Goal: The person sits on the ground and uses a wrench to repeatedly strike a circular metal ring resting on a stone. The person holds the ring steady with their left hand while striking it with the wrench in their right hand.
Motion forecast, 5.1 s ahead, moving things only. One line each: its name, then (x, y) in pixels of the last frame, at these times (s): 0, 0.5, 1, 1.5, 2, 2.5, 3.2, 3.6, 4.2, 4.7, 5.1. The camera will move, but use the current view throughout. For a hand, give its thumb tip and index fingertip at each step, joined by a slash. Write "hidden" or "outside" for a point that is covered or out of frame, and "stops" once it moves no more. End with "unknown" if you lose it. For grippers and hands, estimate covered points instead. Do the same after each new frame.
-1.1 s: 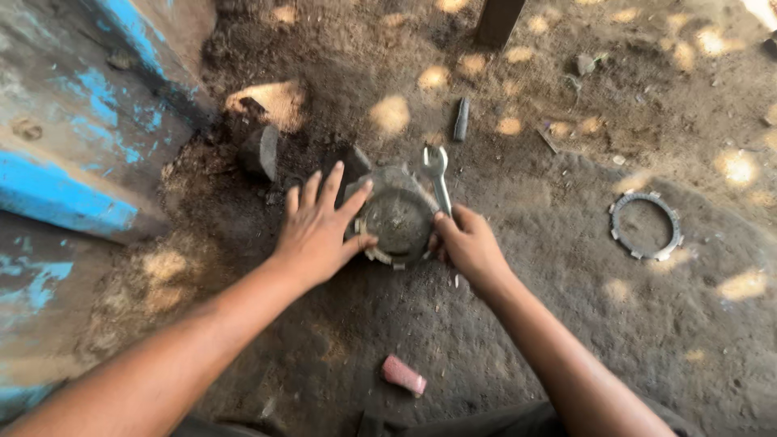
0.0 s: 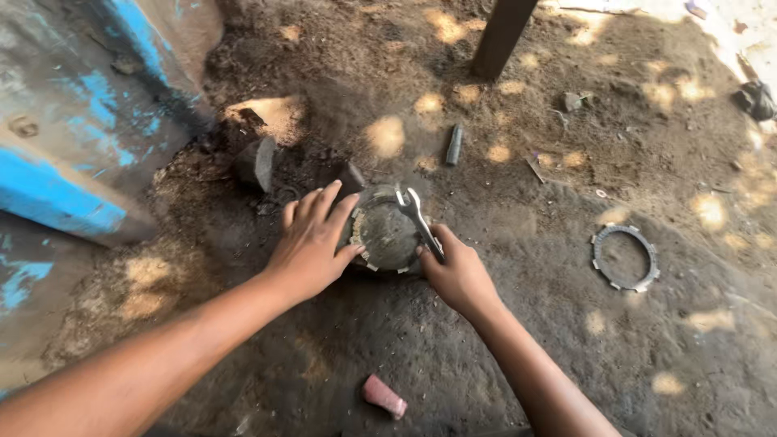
silver open-end wrench: (431, 240) (424, 235) (420, 242) (416, 231) (437, 205) (416, 230) (421, 232) (427, 232) (429, 244) (424, 251) (409, 260)
left hand: (362, 243)/(360, 191) (357, 253)/(366, 213) (360, 257)/(360, 209) (365, 255)/(364, 211) (366, 256)/(366, 211) (365, 255)/(364, 211) (364, 258)/(364, 213) (365, 256)/(367, 210) (358, 257)/(370, 206) (354, 244)/(353, 211) (353, 227)/(345, 199)
right hand: (418, 246)/(429, 234) (418, 247)/(428, 244) (413, 247)/(426, 239) (419, 241)/(429, 242) (431, 222)/(439, 224) (418, 240)/(427, 244) (417, 239)/(431, 245) (423, 234)/(433, 235) (419, 252)/(442, 235) (413, 261)/(439, 245) (402, 267)/(419, 256)

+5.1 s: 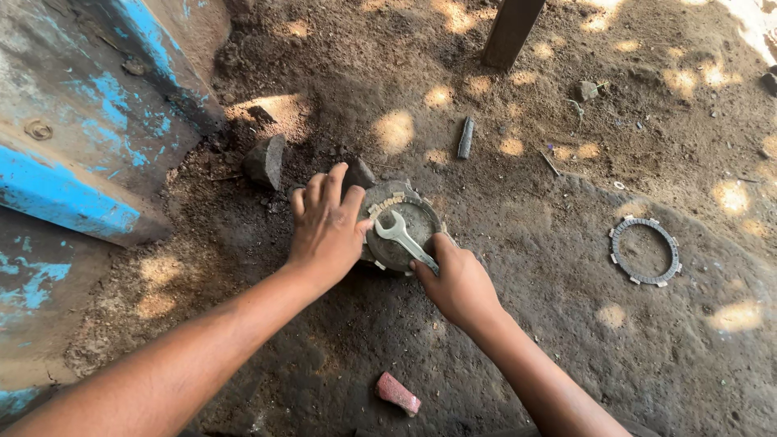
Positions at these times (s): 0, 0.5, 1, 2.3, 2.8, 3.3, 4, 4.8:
silver open-end wrench: (421, 255) (439, 243) (466, 223) (478, 221) (487, 205) (461, 237) (451, 241) (552, 323)
toothed metal clutch ring: (402, 234) (402, 232) (386, 224) (381, 220) (386, 225) (384, 227) (381, 215) (381, 201)
left hand: (365, 223)/(356, 195) (407, 268)/(372, 193) (391, 255)/(398, 170) (399, 257)/(370, 166) (404, 266)/(379, 173) (402, 267)/(377, 175) (394, 253)/(369, 170) (400, 233)/(382, 163)
right hand: (414, 263)/(432, 251) (436, 251)/(447, 249) (459, 229)/(471, 221) (467, 226)/(475, 226) (472, 221)/(476, 229) (461, 243)/(468, 246) (451, 248)/(469, 252) (581, 322)/(558, 319)

